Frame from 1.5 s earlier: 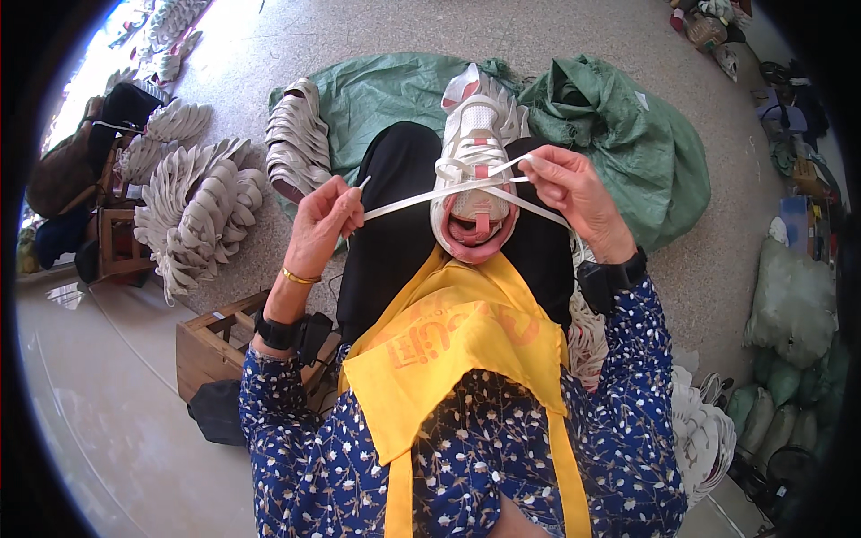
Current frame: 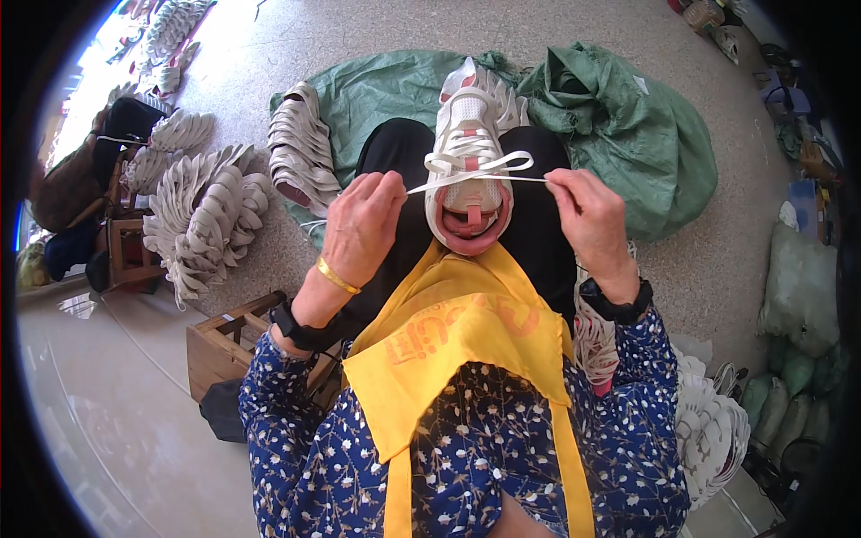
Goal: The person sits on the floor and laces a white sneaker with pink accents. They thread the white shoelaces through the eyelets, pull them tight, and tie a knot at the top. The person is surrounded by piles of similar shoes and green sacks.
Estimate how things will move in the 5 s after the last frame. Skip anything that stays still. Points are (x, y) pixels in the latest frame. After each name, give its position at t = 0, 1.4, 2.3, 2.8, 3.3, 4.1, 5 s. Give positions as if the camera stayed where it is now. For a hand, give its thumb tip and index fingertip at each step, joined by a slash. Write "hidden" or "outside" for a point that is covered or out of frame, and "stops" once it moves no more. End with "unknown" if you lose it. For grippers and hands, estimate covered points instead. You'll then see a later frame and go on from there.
left hand: (400, 196)/(394, 196) (377, 93)/(370, 103) (437, 188)/(422, 195) (432, 190)/(421, 193) (430, 191)/(419, 194) (433, 185)/(422, 188) (433, 179)/(421, 179)
right hand: (555, 184)/(556, 177) (605, 98)/(595, 112) (551, 138)/(547, 134) (519, 174)/(521, 173) (514, 177)/(521, 171) (509, 179)/(513, 173) (519, 185)/(525, 177)

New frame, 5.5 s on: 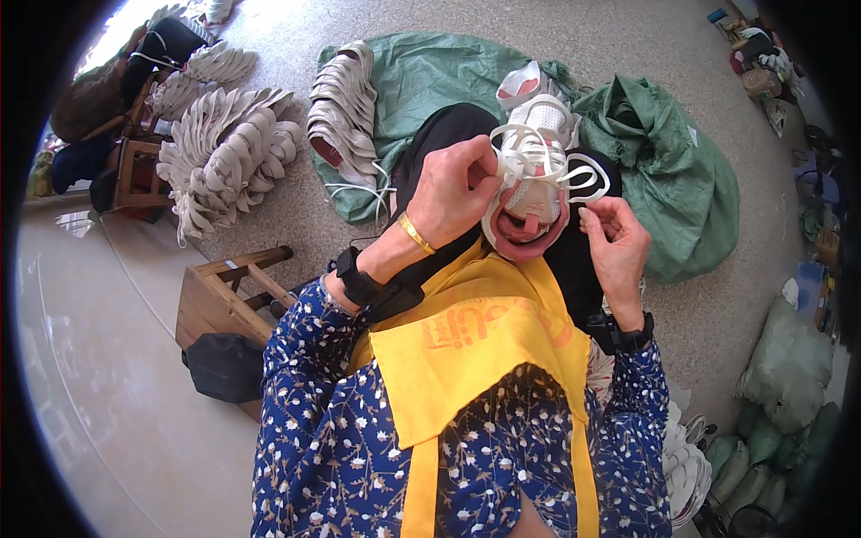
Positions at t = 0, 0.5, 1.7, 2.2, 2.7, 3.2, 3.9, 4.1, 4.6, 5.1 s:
white shoelace: (538, 163) (547, 163) (545, 159) (540, 163) (539, 167) (542, 175) (541, 181) (541, 182) (537, 178) (537, 172)
left hand: (496, 178)/(485, 173) (511, 184)/(507, 180) (508, 193)/(507, 183) (503, 184)/(494, 180) (507, 183)/(498, 177) (506, 182)/(491, 167) (505, 173)/(494, 169) (499, 171)/(490, 164) (480, 163)/(475, 157) (499, 226)/(494, 216)
right hand: (584, 209)/(591, 206) (568, 213)/(577, 201) (562, 205)/(565, 199) (519, 213)/(525, 205) (534, 224)/(541, 224) (580, 224)/(574, 224) (575, 198)/(579, 199) (584, 194)/(583, 191) stops

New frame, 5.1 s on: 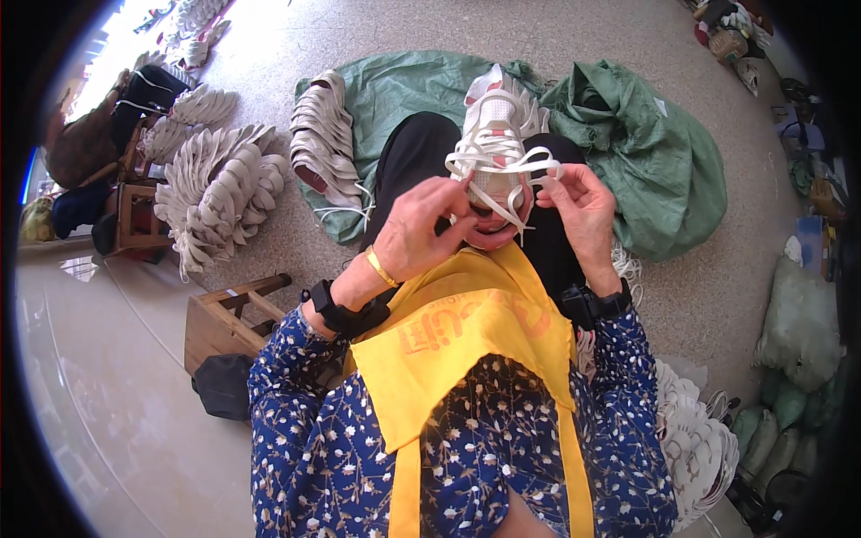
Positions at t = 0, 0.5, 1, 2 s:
white and pink sneaker upper: (494, 169) (494, 166) (459, 155) (430, 105)
white shoelace: (498, 165) (495, 159) (442, 145) hidden
white sneaker upper with pink lining: hidden hidden (484, 221) (490, 178)
left hand: (466, 221)/(458, 212) (483, 255)/(498, 226) (431, 218)/(417, 202) (419, 130)/(407, 113)
right hand: (547, 177)/(550, 177) (528, 187)/(536, 178) (523, 209)/(525, 200) (507, 176)/(502, 146)

